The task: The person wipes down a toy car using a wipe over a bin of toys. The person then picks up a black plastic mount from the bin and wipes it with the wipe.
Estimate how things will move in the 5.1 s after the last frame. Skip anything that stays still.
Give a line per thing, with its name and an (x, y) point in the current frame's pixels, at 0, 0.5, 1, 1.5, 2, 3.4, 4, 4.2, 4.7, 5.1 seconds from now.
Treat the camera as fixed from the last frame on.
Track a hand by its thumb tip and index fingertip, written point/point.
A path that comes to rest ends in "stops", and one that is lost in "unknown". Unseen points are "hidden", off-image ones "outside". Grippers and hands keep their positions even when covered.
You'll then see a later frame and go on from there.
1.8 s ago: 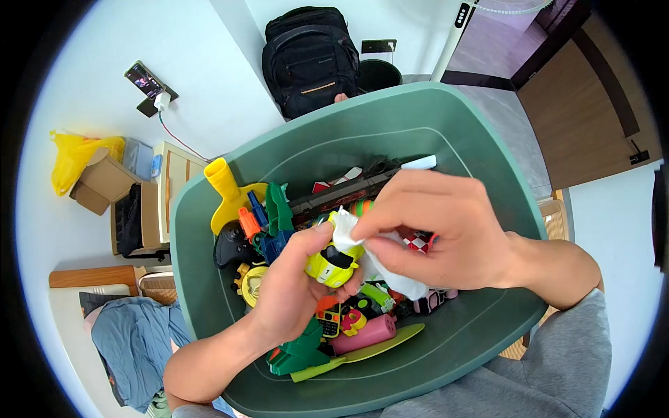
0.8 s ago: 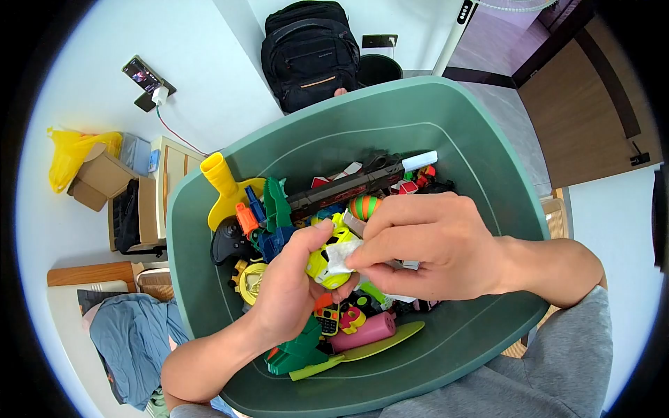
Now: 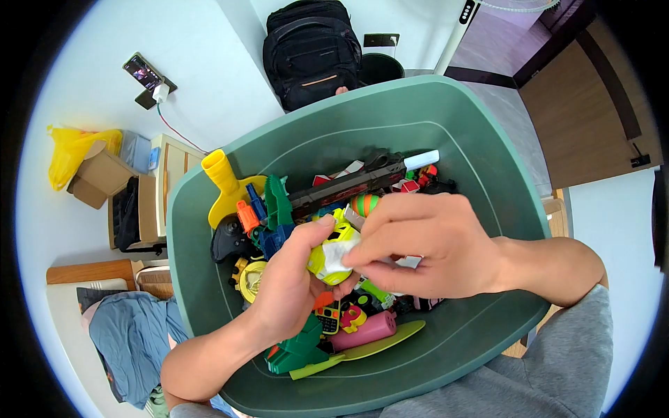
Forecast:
yellow-green toy car: (332, 252) (338, 248) (337, 239) (337, 239) (337, 238) (337, 235) (348, 233) (337, 224) (333, 228) (327, 234)
white wipe: (341, 256) (384, 250) (335, 265) (342, 251) (394, 262) (389, 235) (392, 239) (390, 234) (362, 213) (354, 226)
left hand: (319, 219)/(355, 232) (319, 213)/(363, 230) (319, 211)/(352, 220) (324, 212)/(358, 228) (330, 216)/(350, 206) (317, 210)/(355, 213) (322, 215)/(335, 189) (320, 208)/(336, 191) (316, 206)/(339, 199) (300, 206)/(341, 206)
right hand: (369, 266)/(356, 259) (374, 225)/(366, 215) (364, 273)/(351, 271) (366, 256)/(353, 248) (373, 234)/(362, 223) (373, 210)/(357, 187) (374, 210)/(359, 200) (381, 203)/(364, 196) (390, 203)/(369, 200) (389, 220)/(364, 220)

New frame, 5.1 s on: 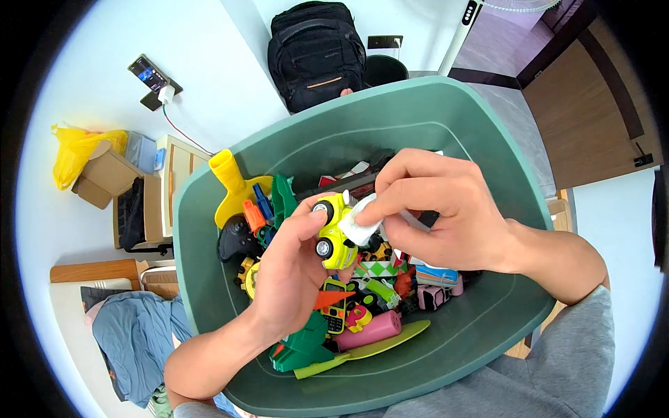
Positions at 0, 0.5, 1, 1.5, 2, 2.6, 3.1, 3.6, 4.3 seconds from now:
white wipe: (361, 223) (369, 223) (369, 235) (376, 230) (360, 225) (383, 247) (385, 250) (390, 261) (392, 261)
left hand: (308, 203)/(348, 203) (305, 205)/(351, 201) (305, 204)/(350, 202) (315, 210)/(353, 205) (303, 204)/(348, 200) (319, 212)/(349, 201) (320, 213)/(354, 207) (316, 207)/(358, 208) (324, 213)/(357, 203)
right hand: (395, 217)/(371, 216) (392, 217)/(376, 219) (389, 221)/(371, 223) (388, 224)/(366, 216) (377, 231)/(355, 221) (373, 227)/(368, 210) (375, 232)/(369, 218) (374, 243)/(375, 228) (375, 240)/(375, 227)

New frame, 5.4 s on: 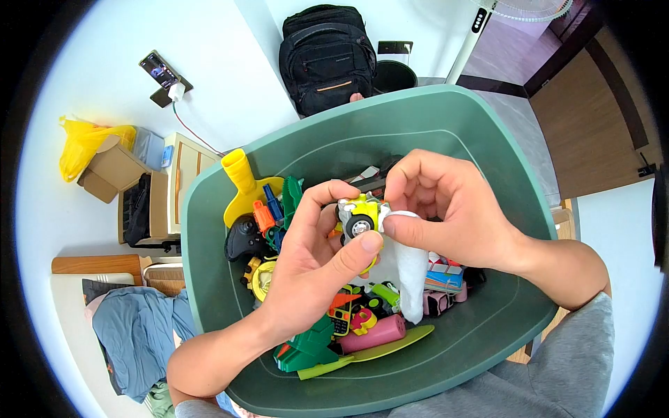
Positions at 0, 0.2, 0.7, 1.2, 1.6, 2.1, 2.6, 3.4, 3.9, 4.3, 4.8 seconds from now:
yellow-green toy car: (362, 220) (362, 219) (362, 221) (360, 224) (353, 229) (360, 232) (354, 253) (355, 230) (355, 230) (359, 235) (365, 241)
white wipe: (403, 263) (406, 263) (411, 242) (412, 247) (412, 241) (415, 248) (392, 245) (405, 223) (412, 237) (413, 245) (418, 247)
left hand: (370, 234)/(356, 188) (376, 243)/(355, 187) (381, 249)/(355, 179) (388, 252)/(359, 187) (386, 257)/(364, 184) (384, 263)/(367, 194) (389, 272)/(374, 216) (387, 258)/(364, 199) (387, 256)/(363, 199) (387, 262)/(365, 201) (389, 266)/(369, 207)
right hand: (387, 227)/(393, 204) (386, 222)/(392, 201) (391, 209)/(389, 190) (392, 217)/(387, 202) (393, 214)/(385, 201) (399, 217)/(385, 204) (384, 248)/(371, 239) (394, 228)/(390, 214) (395, 223)/(390, 208) stops

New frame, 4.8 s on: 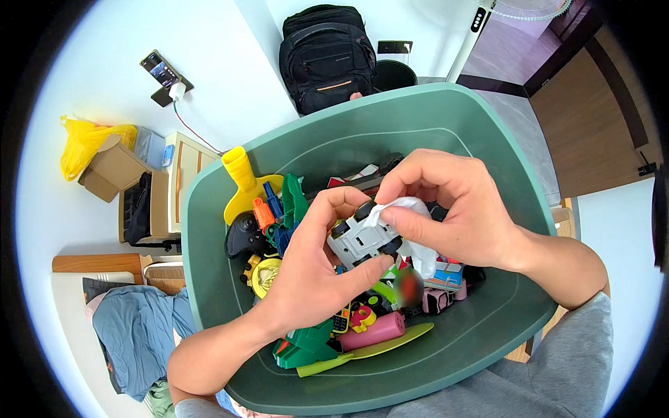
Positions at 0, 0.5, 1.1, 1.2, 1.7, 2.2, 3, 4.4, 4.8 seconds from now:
yellow-green toy car: (363, 237) (362, 236) (364, 237) (364, 237) (362, 235) (363, 235) (362, 238) (343, 230) (354, 230)
white wipe: (415, 242) (416, 243) (417, 243) (417, 243) (416, 237) (417, 235) (416, 233) (374, 219) (378, 224)
right hand: (393, 214)/(387, 200) (395, 213)/(389, 202) (395, 213)/(389, 202) (395, 214)/(389, 203) (396, 217)/(388, 202) (397, 215)/(389, 203) (395, 218)/(390, 207) (394, 224)/(386, 209) (384, 234)/(390, 218)

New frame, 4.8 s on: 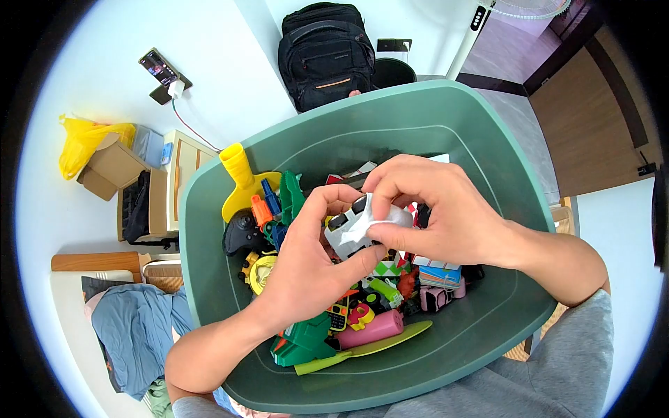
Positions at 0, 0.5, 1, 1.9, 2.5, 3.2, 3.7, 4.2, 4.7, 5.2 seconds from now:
yellow-green toy car: (350, 227) (350, 225) (345, 220) (342, 227) (340, 216) (340, 208) (344, 212) (335, 215) (347, 207) (339, 196)
white wipe: (374, 220) (386, 218) (395, 229) (389, 238) (384, 229) (387, 233) (392, 242) (387, 247) (394, 235) (398, 216)
left hand: (383, 252)/(360, 201) (379, 247)/(361, 192) (368, 244)/(356, 187) (370, 246)/(354, 186) (372, 233)/(359, 180) (374, 232)/(352, 172) (374, 239)/(355, 179) (371, 240)/(352, 185) (371, 224)/(362, 177) (329, 171)/(364, 181)
right hand: (381, 230)/(387, 215) (381, 213)/(378, 194) (388, 206)/(384, 194) (376, 215)/(373, 203) (373, 207)/(370, 196) (375, 186)/(368, 185) (376, 194)/(371, 190) (369, 200)/(366, 198) (376, 186)/(374, 185) (395, 151)/(386, 147)

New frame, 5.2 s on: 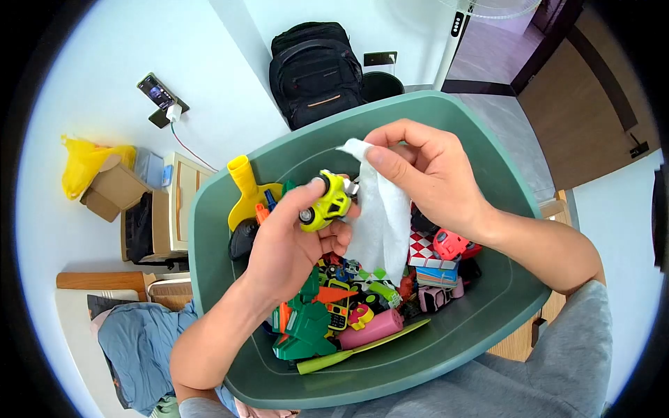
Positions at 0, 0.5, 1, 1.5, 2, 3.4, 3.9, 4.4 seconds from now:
yellow-green toy car: (327, 201) (317, 211) (327, 222) (329, 224) (330, 223) (326, 211) (326, 210) (325, 217)
white wipe: (380, 214) (379, 231) (379, 242) (379, 255) (374, 251) (375, 248) (383, 239) (395, 215)
left hand: (316, 178)/(349, 186) (296, 180)/(343, 205) (311, 196)/(351, 218) (313, 197)/(355, 217) (316, 198)/(356, 220) (311, 190)/(344, 210) (307, 186)/(347, 194) (304, 181)/(362, 196)
right hand: (372, 156)/(366, 154) (364, 202)/(361, 191) (359, 205)/(356, 193) (357, 210)/(354, 203) (361, 213)/(353, 205) (358, 207)/(350, 193) (366, 186)/(361, 175) (379, 142)/(375, 126)

